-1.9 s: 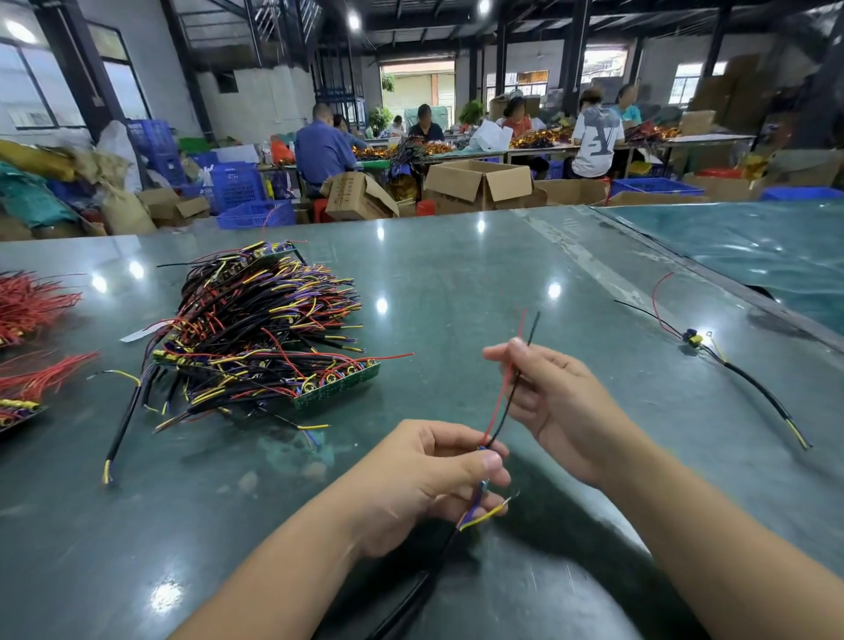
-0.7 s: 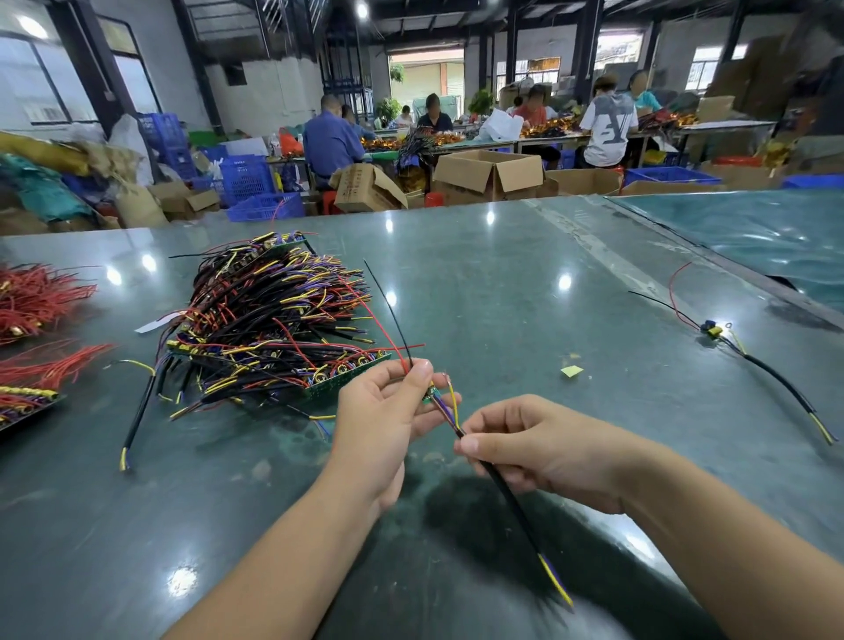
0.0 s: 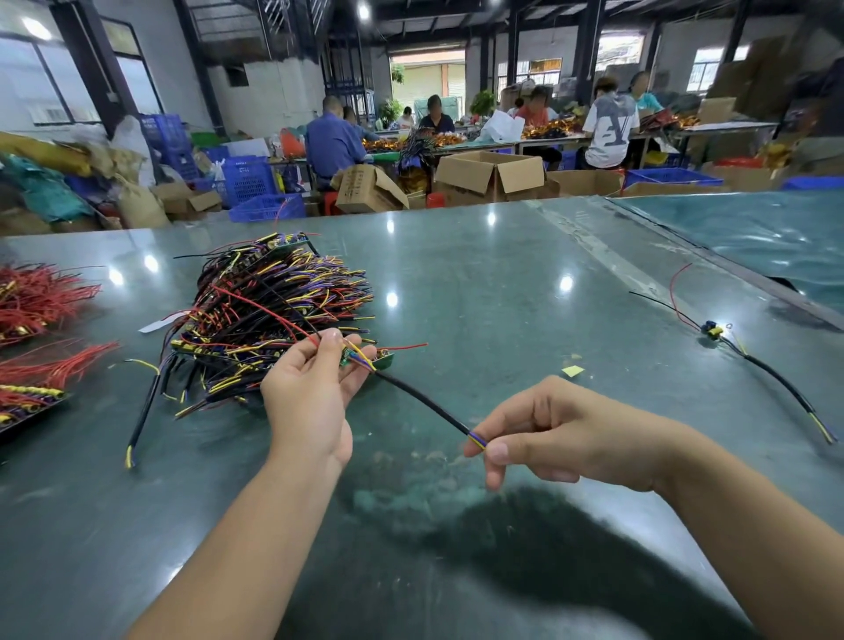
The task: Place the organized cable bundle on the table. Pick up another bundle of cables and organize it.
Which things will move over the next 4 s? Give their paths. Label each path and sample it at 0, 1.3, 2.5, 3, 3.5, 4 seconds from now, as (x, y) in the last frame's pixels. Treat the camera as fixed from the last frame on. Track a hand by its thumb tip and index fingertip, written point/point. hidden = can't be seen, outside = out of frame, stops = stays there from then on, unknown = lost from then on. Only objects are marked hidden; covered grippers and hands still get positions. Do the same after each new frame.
black cable with small circuit board and red/black leads: (353, 355) (673, 334) (703, 334) stops
green circuit board strip with many cables: (372, 359) (372, 359) (353, 358) (393, 346) (457, 341) (487, 323)
left hand: (332, 330)/(336, 337) (445, 383)/(444, 351) (352, 399)/(334, 365) (378, 380)/(385, 354) (418, 350)/(428, 362) (452, 370)/(431, 402)
right hand: (484, 454)/(463, 460) (697, 357)/(692, 365) (529, 391)/(510, 394) (515, 375)/(500, 378) (506, 371)/(479, 363) (525, 360)/(521, 352)

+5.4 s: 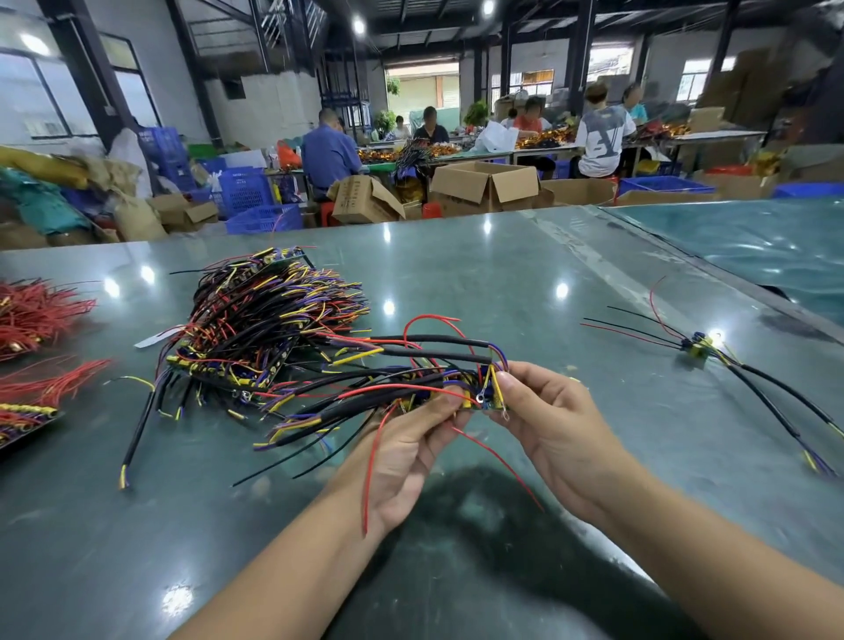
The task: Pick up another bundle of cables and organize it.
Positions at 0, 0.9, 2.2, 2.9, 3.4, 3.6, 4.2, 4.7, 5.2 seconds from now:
green circuit board strip with many cables: (422, 393) (417, 389) (326, 370) (252, 399) stops
black cable with small circuit board and red/black leads: (496, 393) (495, 387) (527, 363) (495, 389) (474, 408) (477, 407) (479, 420) (478, 425) (484, 426)
black cable with small circuit board and red/black leads: hidden hidden (514, 357) (481, 376) (457, 400) (459, 401) (460, 417) stops
left hand: (459, 399)/(467, 387) (461, 401)/(466, 385) (379, 358)/(372, 337) (404, 378)/(424, 367) (478, 417)/(479, 388) (470, 418)/(468, 392) (473, 423)/(478, 413) (472, 423)/(475, 417) (473, 424)/(484, 421)
right hand: (497, 380)/(471, 372) (500, 376)/(473, 370) (526, 363)/(514, 358) (497, 385)/(475, 387) (481, 406)/(470, 406) (482, 409)/(461, 402) (473, 426)/(466, 423) (479, 431)/(465, 425) (490, 425)/(471, 427)

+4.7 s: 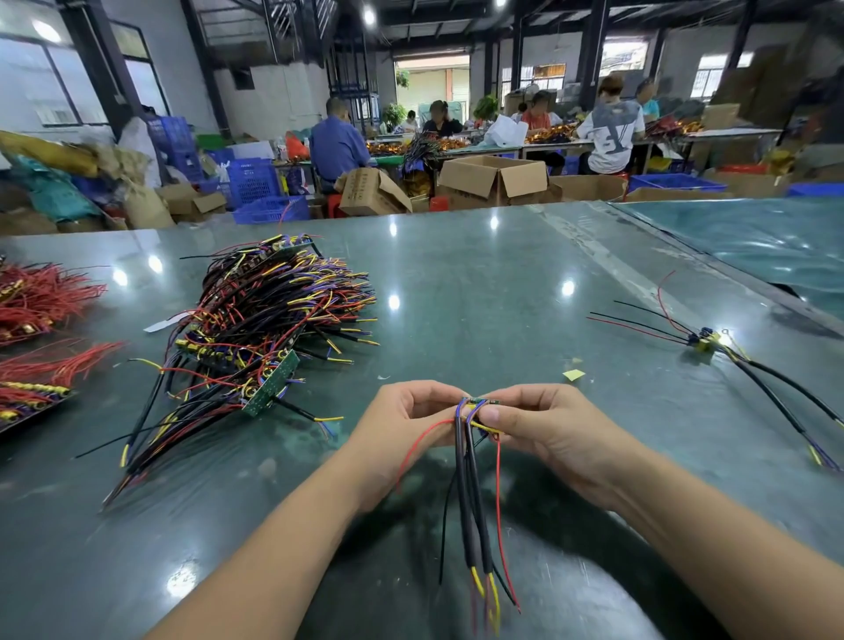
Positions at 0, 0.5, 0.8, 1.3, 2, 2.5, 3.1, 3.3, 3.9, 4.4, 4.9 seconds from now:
black cable with small circuit board and red/black leads: (483, 413) (489, 414) (503, 395) (523, 361) (458, 414) (448, 369) (446, 380) (443, 384) (483, 382) (470, 403) (466, 411)
black cable with small circuit board and red/black leads: (464, 409) (468, 408) (438, 366) (313, 381) stops
left hand: (477, 410)/(480, 405) (478, 411)/(489, 409) (442, 373)/(446, 361) (436, 400)/(450, 375) (469, 415)/(477, 430) (427, 366)/(445, 355) (407, 354)/(433, 353) (373, 342)/(397, 338) (360, 345)/(381, 354) (335, 337)/(362, 366) (335, 355)/(358, 372)
right hand: (484, 417)/(470, 412) (495, 412)/(476, 415) (502, 387)/(488, 385) (523, 360)/(527, 347) (451, 417)/(447, 401) (496, 375)/(508, 380) (488, 379)/(487, 387) (478, 385)/(481, 393) (516, 381)/(518, 388) (497, 411)/(501, 417) (496, 420)/(505, 427)

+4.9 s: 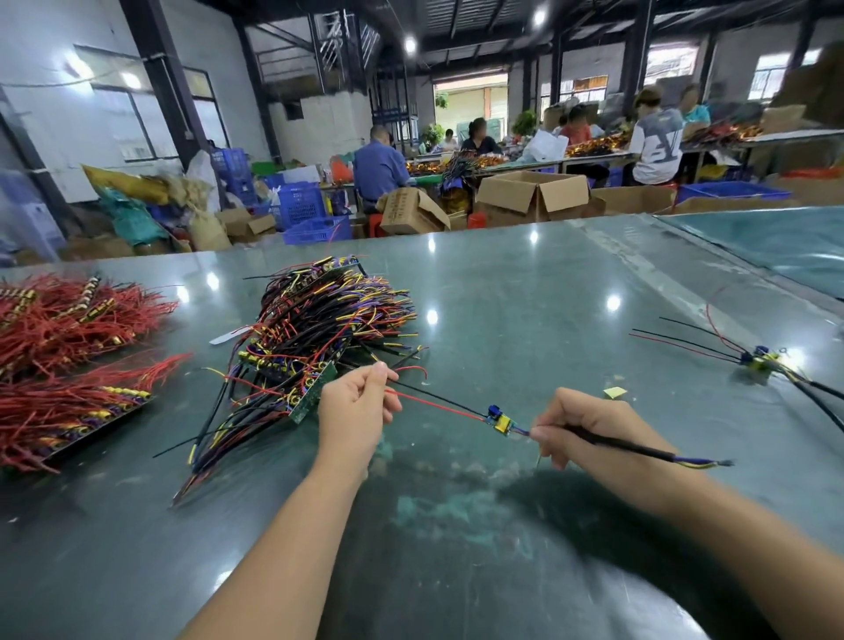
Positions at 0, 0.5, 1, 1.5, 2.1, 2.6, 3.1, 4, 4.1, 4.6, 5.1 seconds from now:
black cable with small circuit board and red/black leads: (500, 421) (504, 383) (470, 399) (493, 400) (464, 399) (462, 405) (463, 412) (456, 395) (455, 395) (465, 392) (498, 417)
left hand: (376, 364)/(397, 381) (442, 357)/(471, 364) (489, 403)/(493, 399) (517, 420)/(515, 404) (495, 399)/(487, 404) (493, 404)/(485, 400) (498, 417)/(501, 410) (466, 392)/(473, 384) (464, 387)/(471, 382) (452, 382)/(463, 377) (481, 408)/(491, 398)
right hand: (529, 430)/(537, 437) (535, 399)/(539, 412) (507, 438)/(508, 425) (535, 395)/(533, 403) (531, 397)/(535, 404) (536, 403)/(534, 403) (534, 401)/(534, 400) (610, 345)/(595, 346) (610, 347)/(592, 344) (634, 340)/(614, 341) (529, 420)/(516, 377)

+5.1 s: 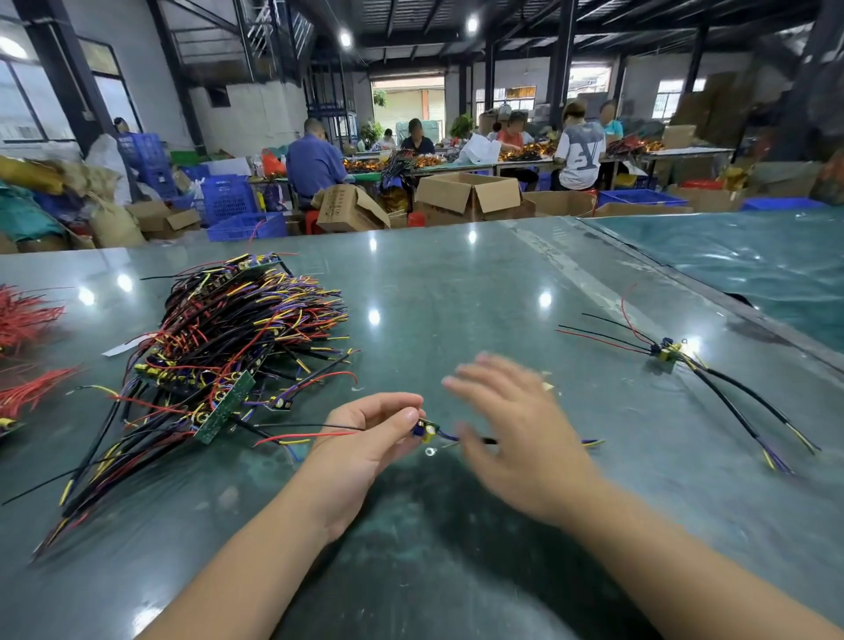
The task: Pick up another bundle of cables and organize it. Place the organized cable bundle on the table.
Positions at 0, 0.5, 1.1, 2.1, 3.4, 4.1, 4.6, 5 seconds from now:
black cable with small circuit board and red/black leads: (425, 429) (530, 362) (659, 359) (654, 367) stops
black cable with small circuit board and red/black leads: (278, 402) (278, 402) (278, 402) (279, 396) (453, 438) (446, 467) (453, 458) (446, 460)
left hand: (413, 416)/(423, 404) (398, 403)/(408, 390) (375, 395)/(389, 383) (274, 411)/(292, 385) (445, 433)/(406, 411) (445, 448)/(443, 453) (447, 447)/(444, 443) (439, 440)/(442, 431)
right hand: (462, 426)/(448, 381) (519, 369)/(509, 354) (663, 378)/(656, 363) (522, 419)/(500, 422) (474, 399)/(485, 361) (445, 421)/(449, 382) (440, 425)/(437, 401) (451, 416)/(450, 388)

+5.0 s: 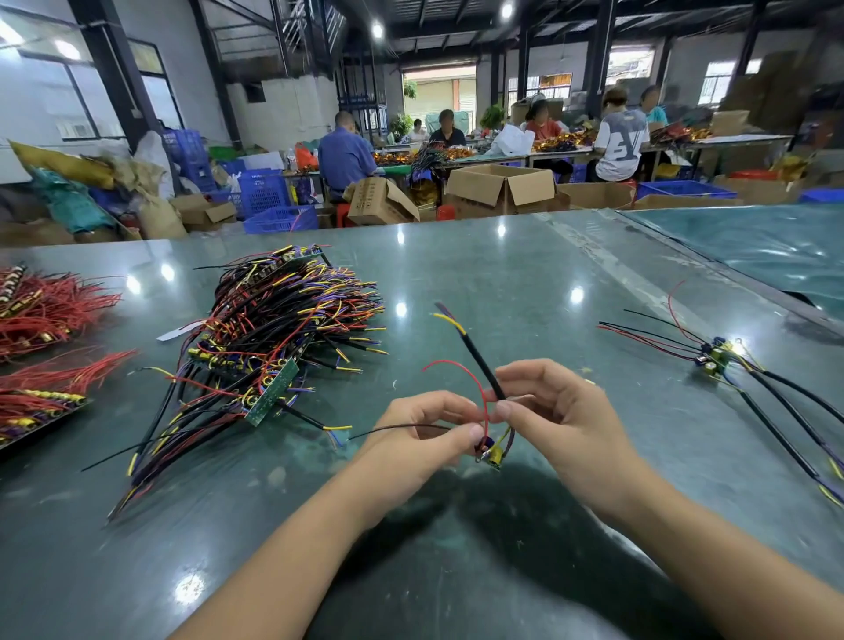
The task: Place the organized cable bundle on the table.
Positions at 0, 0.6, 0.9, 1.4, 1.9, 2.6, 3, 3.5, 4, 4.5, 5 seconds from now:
black cable with small circuit board and red/black leads: (489, 451) (466, 393) (480, 397) (495, 405) (537, 391) (539, 410) (575, 398) (512, 399) (500, 412) (493, 421) (496, 421)
left hand: (480, 431)/(484, 423) (447, 385)/(455, 388) (441, 374)/(467, 384) (410, 357)/(409, 369) (426, 377)/(430, 377) (426, 418)/(438, 419) (424, 433)/(438, 429) (480, 396)/(494, 411) (459, 400)/(484, 403) (429, 396)/(449, 385) (396, 402)/(401, 367)
right hand: (493, 408)/(494, 380) (530, 377)/(542, 363) (506, 399)/(485, 398) (503, 403)/(496, 410) (540, 382)/(536, 393) (538, 399)/(537, 413) (574, 388)/(572, 401) (514, 394)/(510, 401) (503, 405)/(495, 417) (496, 414)/(488, 426) (500, 413)/(495, 426)

